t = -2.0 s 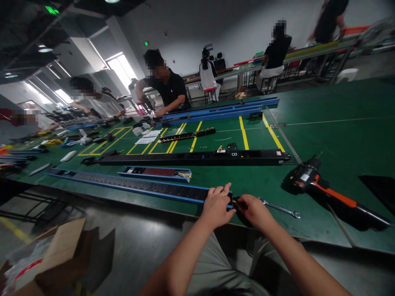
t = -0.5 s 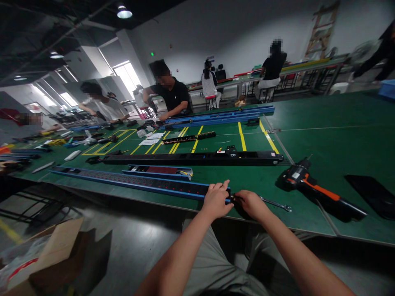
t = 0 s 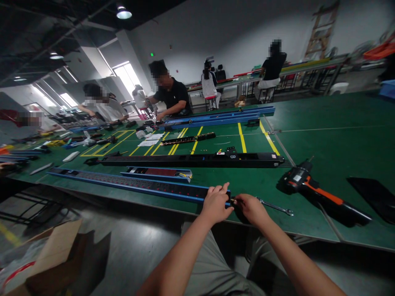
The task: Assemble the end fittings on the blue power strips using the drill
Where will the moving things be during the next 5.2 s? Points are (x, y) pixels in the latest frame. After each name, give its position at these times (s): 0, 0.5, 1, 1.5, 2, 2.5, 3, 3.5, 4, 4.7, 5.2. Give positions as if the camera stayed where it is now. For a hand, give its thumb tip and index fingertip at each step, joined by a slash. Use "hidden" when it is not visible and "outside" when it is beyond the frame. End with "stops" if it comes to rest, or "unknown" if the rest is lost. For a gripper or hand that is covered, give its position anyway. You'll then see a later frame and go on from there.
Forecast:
right hand: (237, 201)/(234, 202) (236, 201)/(235, 199) (235, 201)/(237, 202) (236, 201)/(236, 202) (236, 201)/(237, 203) (235, 202)/(237, 203) (235, 198)/(235, 203) (239, 193)/(236, 185) (237, 191)/(236, 185) (234, 199)/(233, 196) (234, 197)/(233, 199)

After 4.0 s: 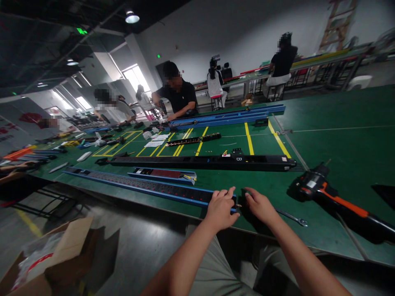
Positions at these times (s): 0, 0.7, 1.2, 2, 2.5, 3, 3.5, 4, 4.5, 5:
silver combination wrench: (291, 217) (291, 217) (291, 217) (291, 217) (291, 217) (291, 217) (291, 217) (291, 217) (291, 217) (277, 206)
right hand: (244, 197)/(242, 190) (240, 205)/(239, 201) (240, 204)/(240, 205) (240, 207)/(240, 209) (242, 206)/(241, 196) (243, 198)/(241, 194) (238, 206)/(239, 210) (240, 208)/(238, 208) (240, 207)/(242, 212) (285, 212)/(286, 209)

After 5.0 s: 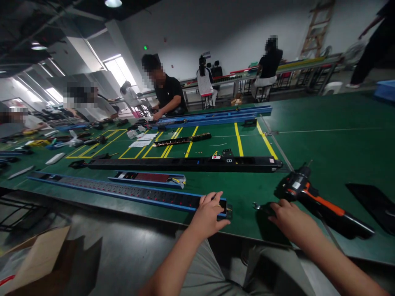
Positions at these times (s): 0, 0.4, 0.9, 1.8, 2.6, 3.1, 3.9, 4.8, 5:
silver combination wrench: (265, 209) (269, 218) (252, 277) (226, 233) (222, 228) (222, 229) (210, 210) (225, 194) (234, 192)
left hand: (228, 225)/(224, 214) (221, 226)/(223, 231) (232, 238)/(235, 249) (226, 221)/(212, 200) (227, 220)/(212, 201) (226, 220)/(212, 201) (222, 218)/(212, 201) (225, 221)/(212, 201) (225, 220)/(212, 201)
right hand: (272, 213)/(273, 211) (280, 226)/(278, 227) (261, 286)/(252, 259) (234, 233)/(231, 230) (235, 240)/(228, 238) (230, 233)/(226, 232) (228, 202)/(230, 212) (232, 179)/(232, 191) (250, 180)/(245, 191)

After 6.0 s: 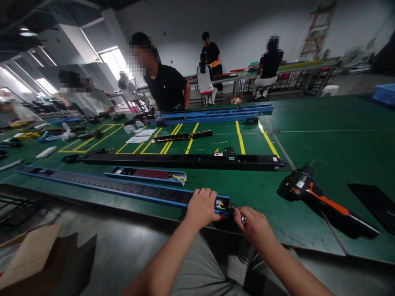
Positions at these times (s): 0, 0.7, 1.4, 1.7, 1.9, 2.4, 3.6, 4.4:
silver combination wrench: (238, 215) (238, 223) (231, 195) (231, 196) (239, 184) (242, 220) (232, 195) (241, 215)
left hand: (225, 217)/(215, 199) (229, 218)/(215, 198) (228, 219)/(214, 199) (229, 218)/(215, 199) (228, 219)/(214, 199) (227, 218)/(215, 199) (228, 219)/(215, 198) (228, 215)/(229, 210)
right hand: (236, 212)/(236, 217) (238, 225)/(234, 225) (228, 183)/(229, 191) (229, 185)/(230, 190) (243, 175)/(238, 186) (240, 218)/(239, 221) (229, 184)/(230, 193) (240, 214)/(238, 218)

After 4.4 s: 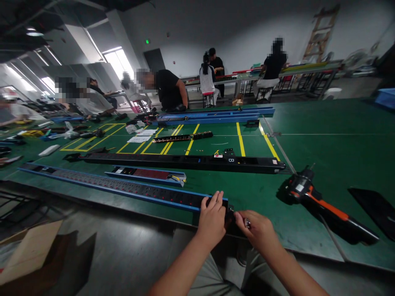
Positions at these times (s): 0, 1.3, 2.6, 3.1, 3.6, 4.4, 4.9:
silver combination wrench: (239, 217) (233, 196) (235, 203) (234, 208) (234, 206) (248, 208) (247, 214)
right hand: (239, 216)/(237, 220) (235, 179)/(233, 188) (236, 199)/(234, 199) (233, 212)/(234, 213) (234, 209)/(233, 213) (249, 209)/(245, 207) (247, 216)/(242, 214)

